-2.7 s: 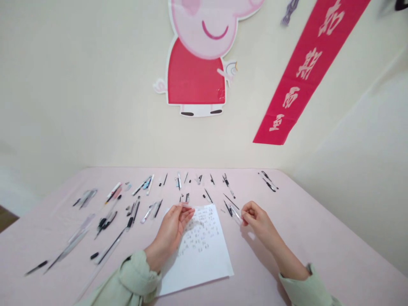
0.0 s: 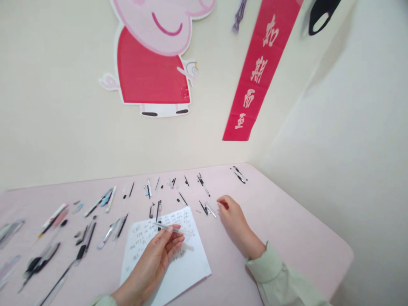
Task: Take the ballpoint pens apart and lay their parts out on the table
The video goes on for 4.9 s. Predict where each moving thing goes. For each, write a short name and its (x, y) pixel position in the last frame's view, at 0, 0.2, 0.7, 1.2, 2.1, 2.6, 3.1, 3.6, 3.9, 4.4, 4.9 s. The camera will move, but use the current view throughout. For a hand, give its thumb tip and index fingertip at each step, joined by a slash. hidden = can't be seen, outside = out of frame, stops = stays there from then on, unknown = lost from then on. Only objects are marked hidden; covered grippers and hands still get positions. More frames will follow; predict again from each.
small black end cap: hidden (222, 205) (220, 202) (191, 229) (191, 229) (191, 229) stops
right hand: (219, 207)/(216, 206) (225, 204)/(222, 203) (220, 205)/(218, 205) (193, 233)/(191, 232) (192, 232)/(194, 231) (192, 232)/(194, 236) (192, 232)/(193, 242) (191, 234)/(195, 243) (190, 236)/(195, 244) (192, 231)/(194, 245) (191, 236)/(197, 246)

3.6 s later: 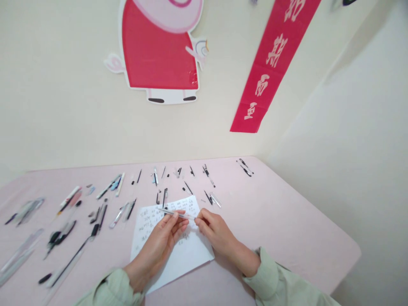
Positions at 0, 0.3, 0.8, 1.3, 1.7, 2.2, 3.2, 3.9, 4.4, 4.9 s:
clear pen barrel: (177, 214) (178, 214) (178, 215) (177, 214) (179, 217) (183, 220) (213, 211) (213, 226) stops
small black end cap: (195, 219) (196, 220) (196, 221) (196, 219) (195, 225) (199, 231) (228, 204) (227, 223) stops
left hand: (180, 214)/(184, 213) (180, 214)/(184, 214) (179, 214)/(183, 215) (178, 214)/(183, 214) (181, 214)/(185, 217) (182, 216)/(190, 220) (191, 258)/(194, 247) (191, 263)/(197, 241) stops
right hand: (197, 221)/(201, 229) (196, 223)/(201, 230) (198, 218)/(199, 231) (197, 223)/(203, 232) (220, 199)/(219, 200) (228, 197)/(224, 194) (204, 208)/(205, 214) (202, 228)/(204, 230) stops

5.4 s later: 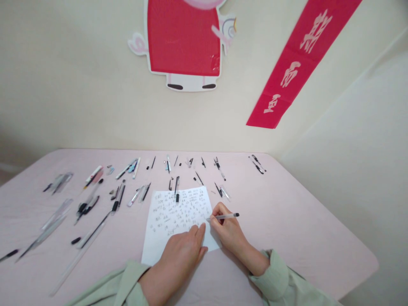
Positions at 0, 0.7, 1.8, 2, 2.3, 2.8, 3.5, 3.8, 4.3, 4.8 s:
clear pen barrel: (223, 217) (225, 214) (225, 213) (228, 213) (231, 209) (222, 216) (219, 213) (218, 213) (221, 215) (215, 207)
small black end cap: (237, 214) (239, 212) (239, 211) (241, 209) (248, 209) (239, 226) (238, 213) (237, 207) (237, 207) hidden
left hand: (199, 246)/(205, 228) (198, 245)/(204, 228) (199, 246)/(204, 228) (198, 247)/(204, 229) (193, 221)/(201, 215) (190, 209)/(195, 208) (197, 219)/(204, 212) (201, 222)/(207, 221) (203, 225)/(207, 225) (198, 216)/(200, 216)
right hand: (213, 218)/(215, 220) (215, 214)/(216, 217) (216, 216)/(217, 218) (217, 215)/(219, 218) (219, 207)/(220, 212) (215, 212)/(212, 210) (215, 210)/(216, 216) (214, 209)/(215, 215) (213, 212)/(215, 217) (230, 201)/(229, 203)

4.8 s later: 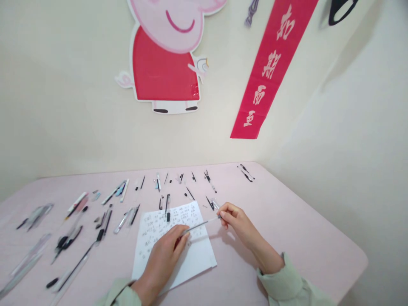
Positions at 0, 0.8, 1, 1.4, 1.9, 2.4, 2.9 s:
clear pen barrel: (203, 224) (243, 179) (244, 176) (246, 174) (241, 174) stops
clear pen with black grip: (210, 183) (210, 183) (210, 183) (210, 183) (209, 181) (214, 179) (216, 176)
right hand: (219, 214)/(219, 217) (252, 188)/(252, 188) (250, 183)/(251, 184) (249, 180)/(251, 181) (213, 187)/(215, 188) (219, 186)/(219, 187) (221, 184)/(219, 181)

